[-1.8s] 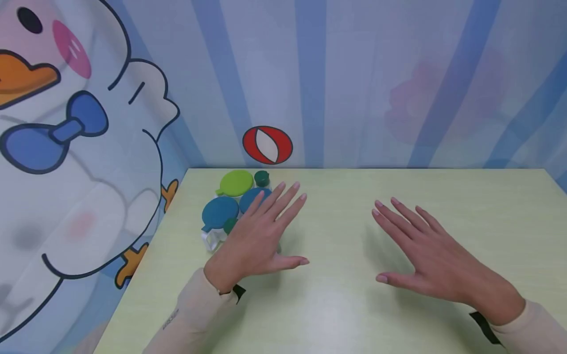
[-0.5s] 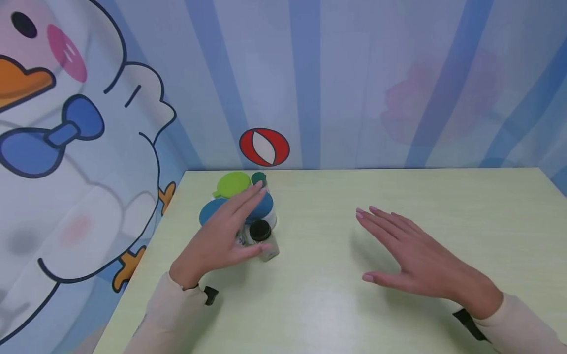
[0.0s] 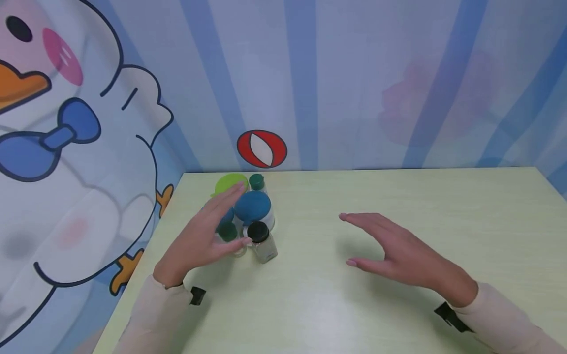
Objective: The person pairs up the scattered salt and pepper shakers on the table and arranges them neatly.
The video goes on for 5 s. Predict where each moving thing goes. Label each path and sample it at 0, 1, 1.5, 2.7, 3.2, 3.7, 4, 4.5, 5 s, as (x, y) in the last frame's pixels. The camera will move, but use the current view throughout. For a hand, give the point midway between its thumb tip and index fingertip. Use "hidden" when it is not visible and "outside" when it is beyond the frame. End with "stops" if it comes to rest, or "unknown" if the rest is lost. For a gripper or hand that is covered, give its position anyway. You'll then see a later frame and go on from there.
left hand: (249, 213) (222, 212) stops
right hand: (340, 234) (309, 233) (298, 231) (269, 225) (262, 224) (256, 229) (257, 230) stops

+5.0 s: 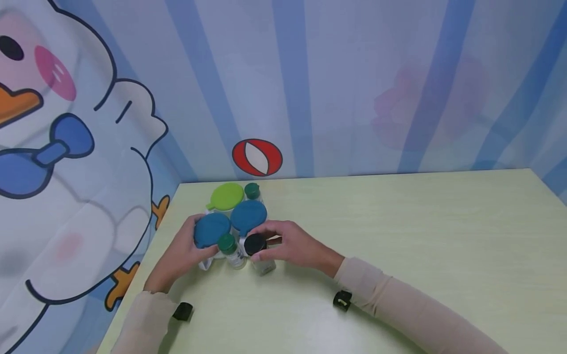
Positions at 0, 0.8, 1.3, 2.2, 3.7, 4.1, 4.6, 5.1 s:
white seasoning pot with blue lid: (214, 233) (213, 234) (214, 233) (213, 233) (206, 233) (203, 230) (201, 219) (211, 209)
glass shaker with black cap: (260, 254) (259, 253) (259, 253) (259, 253) (266, 254) (269, 252) (277, 248) (286, 245)
left hand: (217, 225) (217, 226) (217, 226) (217, 226) (209, 227) (206, 223) (204, 211) (215, 201)
right hand: (253, 242) (253, 243) (253, 243) (254, 243) (259, 240) (262, 238) (269, 234) (277, 230)

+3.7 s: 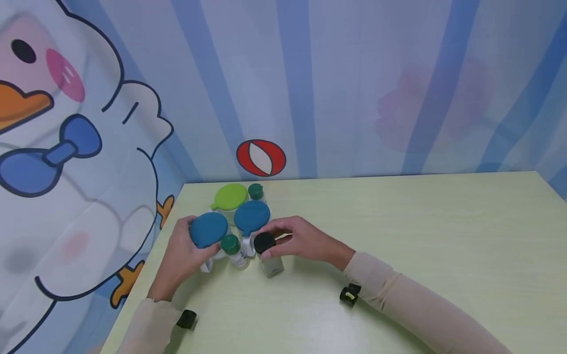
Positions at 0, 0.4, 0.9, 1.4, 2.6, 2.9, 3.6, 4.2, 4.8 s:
white seasoning pot with blue lid: (210, 233) (206, 230) (205, 219) (215, 209) (244, 214) (254, 218) (270, 231) (284, 238) (295, 241)
glass shaker with black cap: (268, 254) (272, 252) (280, 248) (289, 245) (314, 240) (324, 240) (344, 243) (358, 245) (371, 246)
left hand: (213, 226) (210, 222) (208, 211) (219, 201) (247, 207) (254, 211) (270, 221) (282, 227) (294, 230)
right hand: (262, 240) (265, 239) (272, 234) (280, 231) (305, 226) (315, 227) (336, 229) (350, 232) (362, 231)

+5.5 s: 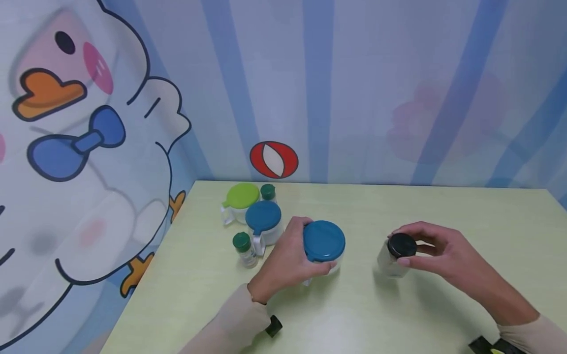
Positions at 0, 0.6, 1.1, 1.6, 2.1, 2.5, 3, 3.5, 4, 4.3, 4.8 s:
white seasoning pot with blue lid: (322, 247) (341, 252) (355, 256) (370, 259) (383, 260) (397, 262) (415, 267) (431, 272) (445, 274) (453, 275) (460, 278)
glass shaker with black cap: (396, 256) (418, 259) (435, 263) (448, 266) (459, 269) (472, 268) (482, 268) (490, 268) (497, 269) (499, 267) (503, 270)
left hand: (319, 236) (337, 240) (350, 243) (364, 247) (376, 250) (389, 252) (404, 256) (419, 262) (432, 264) (440, 267) (445, 270)
right hand: (387, 239) (406, 244) (422, 246) (435, 250) (448, 252) (457, 251) (467, 249) (475, 249) (478, 252) (478, 250) (482, 252)

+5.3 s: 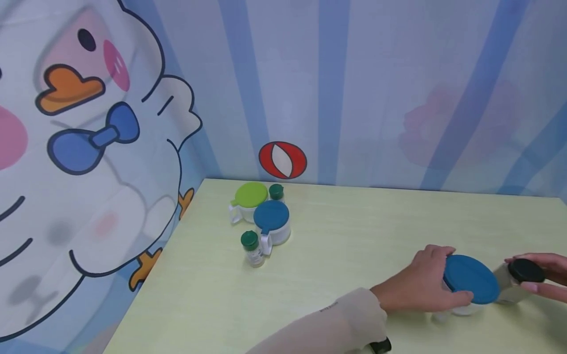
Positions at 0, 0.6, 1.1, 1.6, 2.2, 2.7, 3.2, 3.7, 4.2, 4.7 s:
white seasoning pot with blue lid: (466, 285) (467, 286) (473, 289) (476, 291) (477, 290) (479, 288) (478, 285) (480, 283) stops
left hand: (449, 264) (444, 266) (452, 270) (454, 273) (457, 273) (459, 273) (459, 271) (461, 269) stops

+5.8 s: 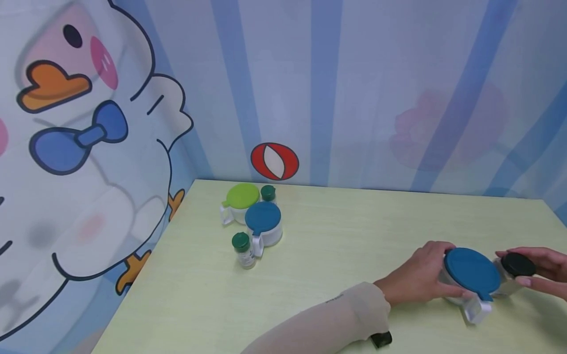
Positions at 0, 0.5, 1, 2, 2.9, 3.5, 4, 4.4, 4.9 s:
left hand: (447, 262) (449, 262) (432, 258) (380, 234) (342, 222) (322, 213) (303, 208) (287, 203) (270, 200)
right hand: (489, 254) (492, 253) (492, 233) (427, 224) (394, 225) (372, 221) (358, 221) (344, 221) (334, 218)

